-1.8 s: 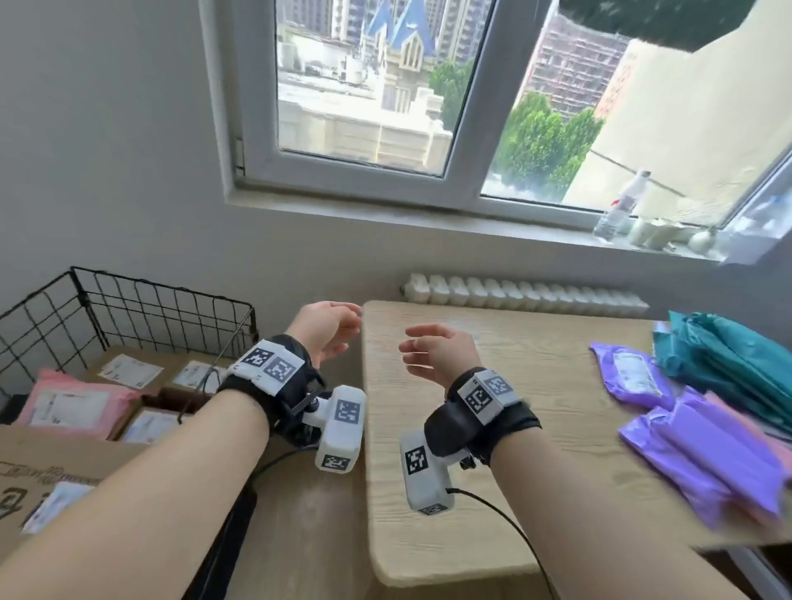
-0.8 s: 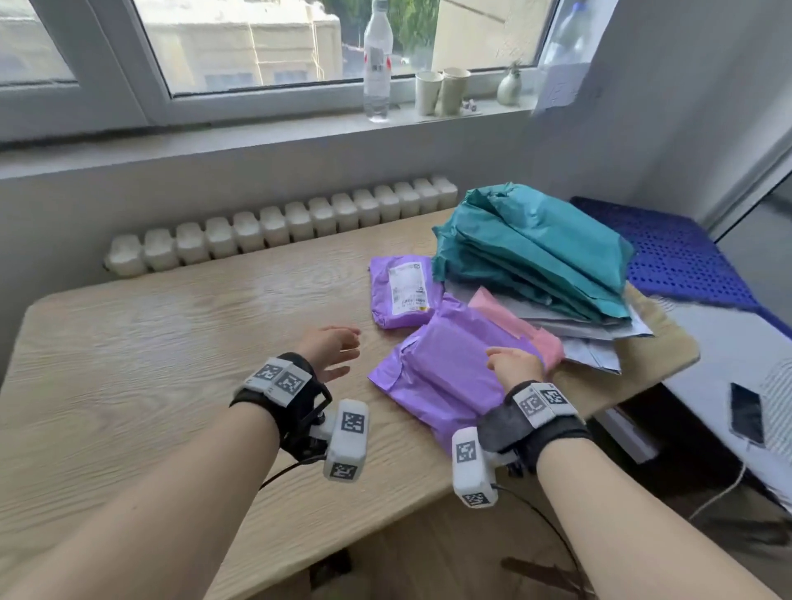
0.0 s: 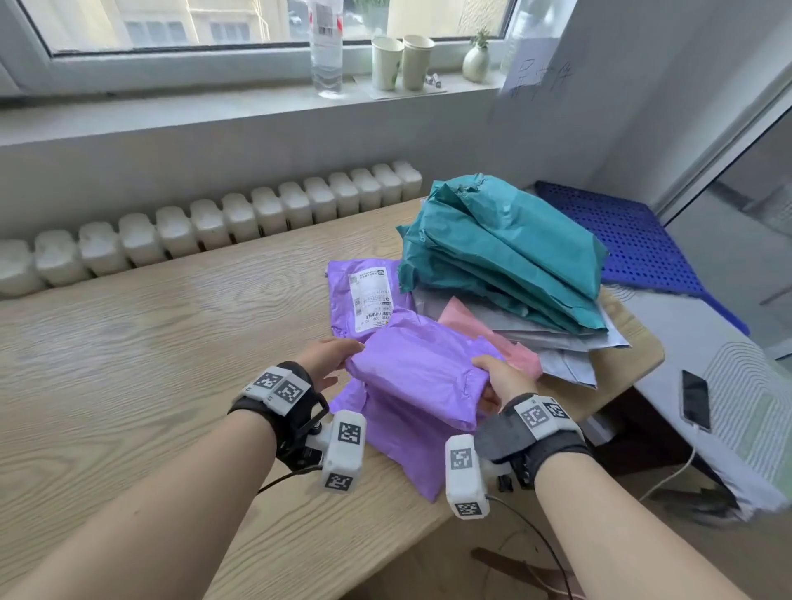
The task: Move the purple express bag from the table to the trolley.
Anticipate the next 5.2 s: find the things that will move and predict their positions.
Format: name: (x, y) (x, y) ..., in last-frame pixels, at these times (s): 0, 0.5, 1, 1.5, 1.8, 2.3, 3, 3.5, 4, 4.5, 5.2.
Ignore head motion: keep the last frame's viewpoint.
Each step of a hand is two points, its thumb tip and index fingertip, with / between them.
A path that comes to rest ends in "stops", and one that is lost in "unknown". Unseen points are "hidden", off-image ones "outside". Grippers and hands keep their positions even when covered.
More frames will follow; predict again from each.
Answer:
purple express bag: (418, 366) (374, 285) (280, 351) (44, 471) outside hidden outside outside outside outside outside
left hand: (363, 348)/(365, 346) (331, 301)/(322, 285) (197, 321)/(202, 341) outside outside unknown
right hand: (464, 359)/(473, 370) (443, 262)/(428, 283) (353, 310)/(356, 330) (210, 400)/(219, 374) outside outside outside outside outside outside outside

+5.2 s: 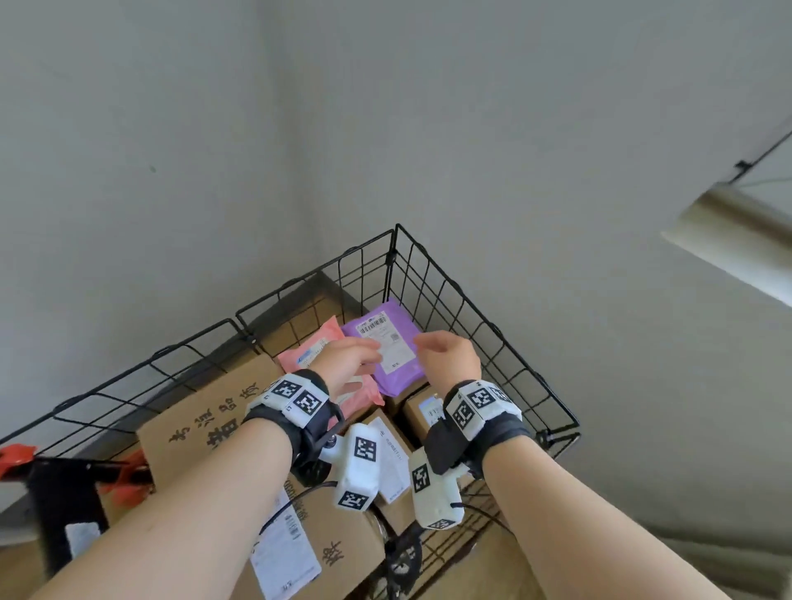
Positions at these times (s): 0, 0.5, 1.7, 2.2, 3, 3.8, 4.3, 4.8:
left hand: (379, 357)/(386, 346) outside unknown
right hand: (431, 352)/(412, 335) outside unknown

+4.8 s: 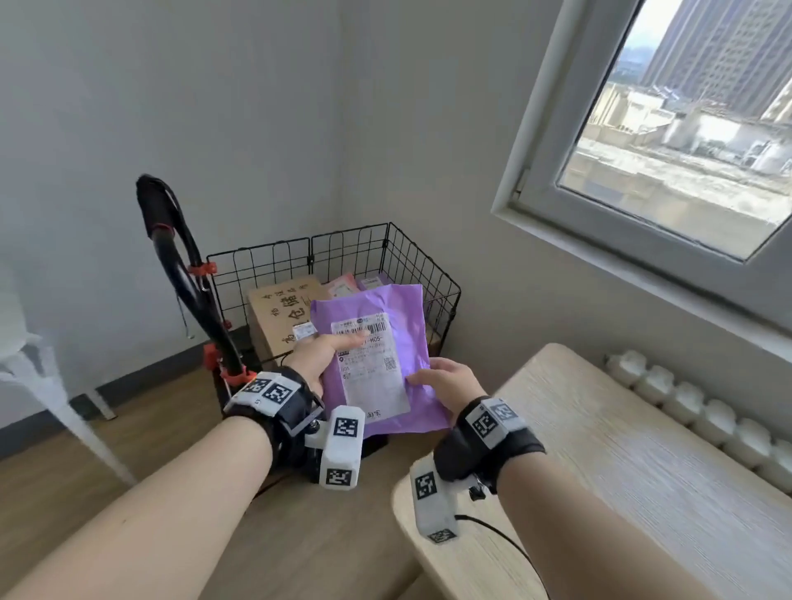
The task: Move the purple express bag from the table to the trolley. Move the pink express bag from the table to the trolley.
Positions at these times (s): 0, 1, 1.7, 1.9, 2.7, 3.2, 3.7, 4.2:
purple express bag: (376, 359) (370, 238) (368, 276) (366, 300) (366, 327) stops
left hand: (374, 340)/(362, 336) (368, 226)/(365, 232) (342, 254)/(341, 258) (346, 276)/(346, 279) (368, 302)/(368, 306) (367, 284)/(368, 288) (366, 244)/(366, 245) (387, 238)/(390, 236)
right hand: (404, 384)/(404, 374) (395, 244)/(399, 235) (387, 279)/(386, 271) (381, 300)/(382, 294) (376, 327)/(375, 331) (382, 305)/(379, 303) (388, 260)/(384, 257) (414, 269)/(405, 260)

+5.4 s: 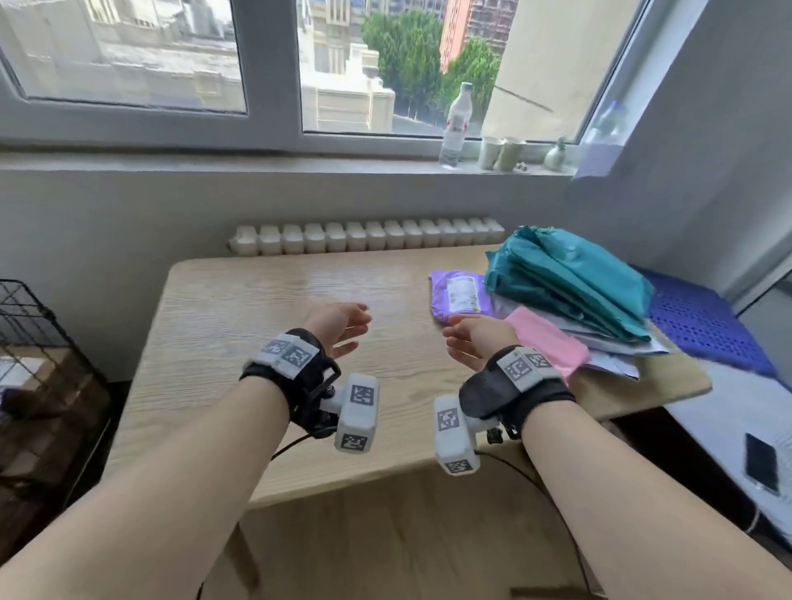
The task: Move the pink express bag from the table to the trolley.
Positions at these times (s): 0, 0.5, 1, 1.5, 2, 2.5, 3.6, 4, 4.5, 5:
purple express bag with yellow-marked label: (460, 296) (460, 296) (460, 296) (434, 290) (416, 263) (414, 247) (135, 331) outside outside outside
left hand: (368, 320)/(374, 310) (397, 293)/(404, 289) (395, 287)/(401, 285) (405, 297)/(406, 293) (387, 288)/(396, 270) (345, 266)/(344, 250) (60, 382)/(67, 377) outside outside outside
right hand: (455, 330)/(451, 320) (486, 320)/(479, 309) (479, 304)/(482, 304) (452, 305)/(454, 302) (441, 269)/(443, 262) (423, 249)/(418, 241) (181, 297)/(197, 310) outside outside outside

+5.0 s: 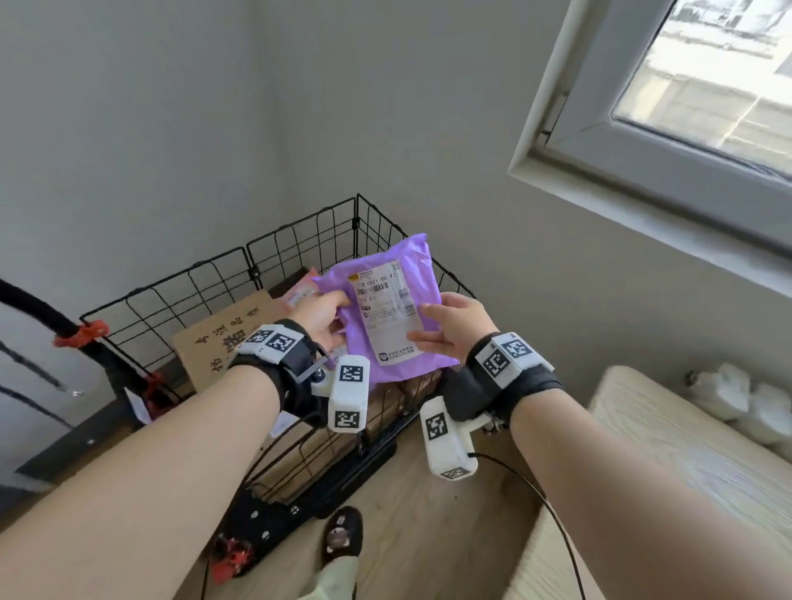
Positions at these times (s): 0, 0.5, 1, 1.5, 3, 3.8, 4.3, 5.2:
purple express bag with yellow-marked label: (386, 309) (396, 266) (397, 321) (394, 323) (404, 332) stops
left hand: (351, 305)/(354, 295) (352, 271)/(354, 265) (362, 314)/(362, 310) (370, 312)/(370, 309) outside outside outside outside
right hand: (421, 306)/(417, 304) (425, 261)/(419, 261) (418, 304)/(417, 307) (404, 312)/(402, 312) outside unknown

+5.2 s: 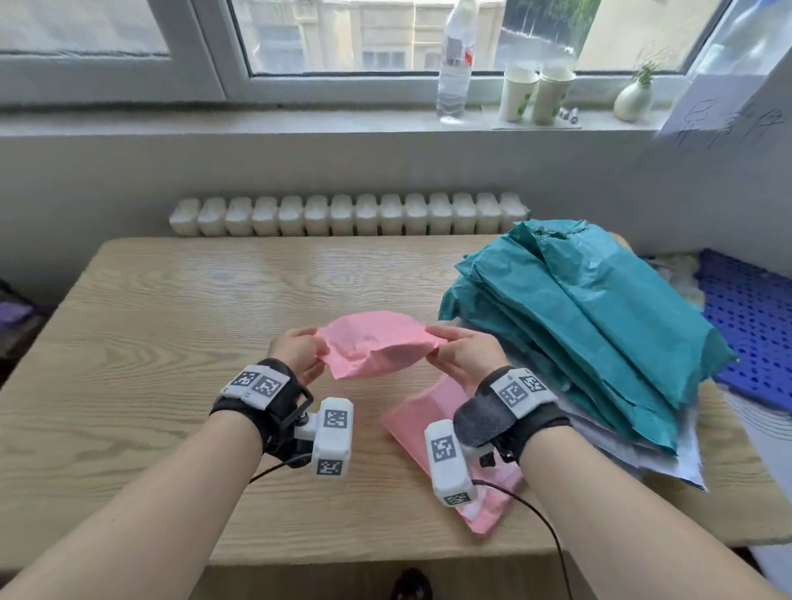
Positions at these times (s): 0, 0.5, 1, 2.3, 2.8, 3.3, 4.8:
pink express bag: (375, 343) (230, 345) (59, 380) outside outside outside outside
left hand: (322, 354)/(321, 332) (147, 321)/(167, 325) (12, 387)/(6, 343) outside outside outside outside
right hand: (437, 364)/(424, 335) (266, 293)/(271, 295) (49, 334)/(60, 328) outside outside outside outside

